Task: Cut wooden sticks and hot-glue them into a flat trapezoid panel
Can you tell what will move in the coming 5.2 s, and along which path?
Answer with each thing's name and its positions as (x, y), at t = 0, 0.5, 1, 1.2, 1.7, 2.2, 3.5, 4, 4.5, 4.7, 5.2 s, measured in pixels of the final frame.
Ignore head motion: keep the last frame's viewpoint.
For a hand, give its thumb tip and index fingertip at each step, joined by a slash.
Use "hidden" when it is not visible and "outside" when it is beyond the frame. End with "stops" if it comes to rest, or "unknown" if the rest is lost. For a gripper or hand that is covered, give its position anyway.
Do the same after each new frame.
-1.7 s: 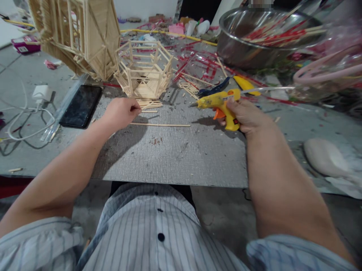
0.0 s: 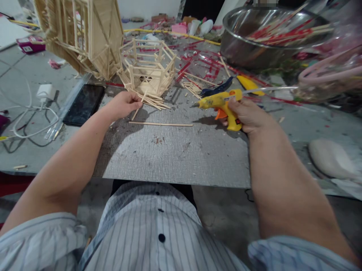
short wooden stick: (139, 107) (133, 109) (135, 125) (135, 133) (133, 136) stops
left hand: (139, 105)/(138, 108) (136, 108)/(133, 111) (133, 120)/(128, 124) (133, 127)/(128, 133) (132, 131)/(126, 137) (132, 134)/(127, 142) (129, 132)/(124, 138) (129, 126)/(121, 134) (121, 120)/(129, 121) (121, 121)/(128, 122) (121, 123)/(128, 123)

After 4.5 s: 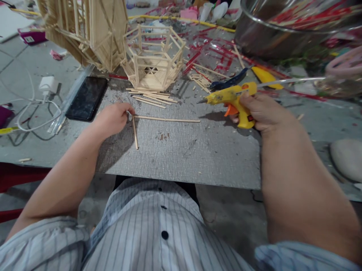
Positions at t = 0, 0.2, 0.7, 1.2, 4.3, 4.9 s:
yellow hot glue gun: (235, 96) (234, 96) (234, 96) (234, 96) hidden (240, 89)
left hand: (123, 115)/(132, 116) (124, 115)/(131, 117) (124, 118)/(131, 118) (124, 118)/(129, 119) (146, 101)/(149, 106) (145, 101)/(152, 102)

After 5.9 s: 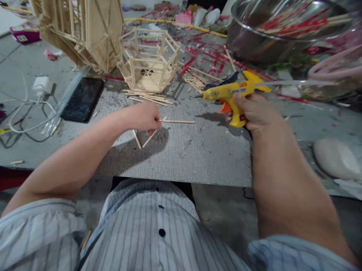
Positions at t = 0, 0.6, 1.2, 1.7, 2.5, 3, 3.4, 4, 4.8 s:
yellow hot glue gun: (230, 93) (232, 92) (220, 98) (216, 102) (214, 103) (214, 104) (214, 103) (213, 104) (215, 102)
right hand: (227, 96)/(223, 100) (231, 98)/(226, 101) (206, 113)/(208, 109) (210, 113)/(209, 120) (204, 116)/(209, 121) (200, 117)/(208, 120) (203, 115)/(209, 121) (205, 117)/(208, 122) (207, 113)/(208, 119)

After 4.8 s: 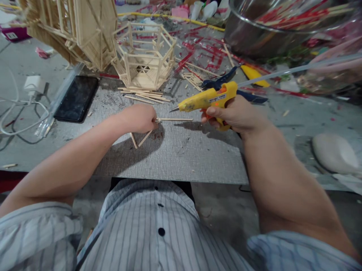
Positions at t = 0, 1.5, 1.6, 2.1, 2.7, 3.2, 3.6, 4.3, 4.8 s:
yellow hot glue gun: (212, 99) (212, 99) (212, 99) (212, 99) (213, 99) (217, 97) (211, 103) (202, 109) (201, 110)
left hand: (154, 126)/(148, 129) (154, 126)/(148, 127) (154, 127)/(148, 128) (154, 126)/(149, 127) (155, 127)/(149, 126) (150, 120)/(144, 122) (131, 139)/(139, 137) (135, 147)/(136, 143) (135, 146)/(138, 145)
right hand: (204, 111)/(205, 117) (203, 111)/(205, 115) (203, 111)/(205, 115) (203, 111)/(205, 114) (202, 112)/(205, 115) (204, 109)/(206, 113) (198, 117)/(203, 119) (191, 123)/(197, 125) (191, 125)/(197, 124)

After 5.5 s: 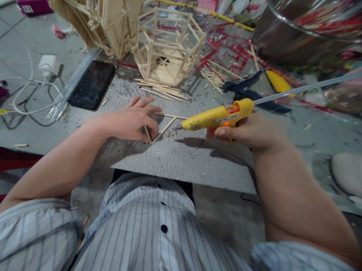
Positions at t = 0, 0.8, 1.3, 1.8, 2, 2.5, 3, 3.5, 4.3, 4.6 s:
yellow hot glue gun: (222, 117) (196, 137) (194, 136) (195, 136) (195, 136) (195, 137) (256, 97) (268, 81) (274, 77) (272, 80)
left hand: (147, 139)/(149, 138) (143, 117)/(150, 113) (141, 116)/(149, 111) (143, 121)/(150, 111) (146, 126)/(152, 110) (147, 129)/(154, 109) (144, 98)/(149, 82) (135, 89)/(137, 86) (141, 91)/(141, 91) unknown
right hand: (207, 134)/(212, 131) (183, 154)/(186, 144) (182, 152)/(180, 144) (184, 151)/(183, 145) (182, 152)/(181, 145) (184, 154)/(185, 147) (248, 110)/(232, 104) (268, 86)/(253, 84) (273, 80)/(255, 84) (266, 80)/(246, 88)

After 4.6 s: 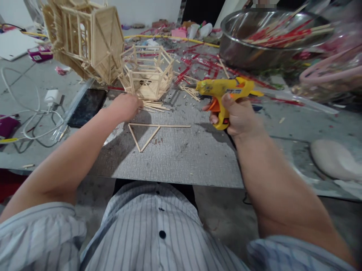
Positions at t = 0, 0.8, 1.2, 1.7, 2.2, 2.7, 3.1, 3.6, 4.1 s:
yellow hot glue gun: (225, 92) (219, 94) (219, 93) (220, 94) (219, 94) stops
short wooden stick: hidden hidden hidden (161, 122) (163, 135) (163, 150) (162, 151) stops
right hand: (218, 94)/(212, 99) (217, 99)/(207, 101) (217, 99)/(208, 101) (219, 99)/(210, 100) (217, 100)/(212, 99) stops

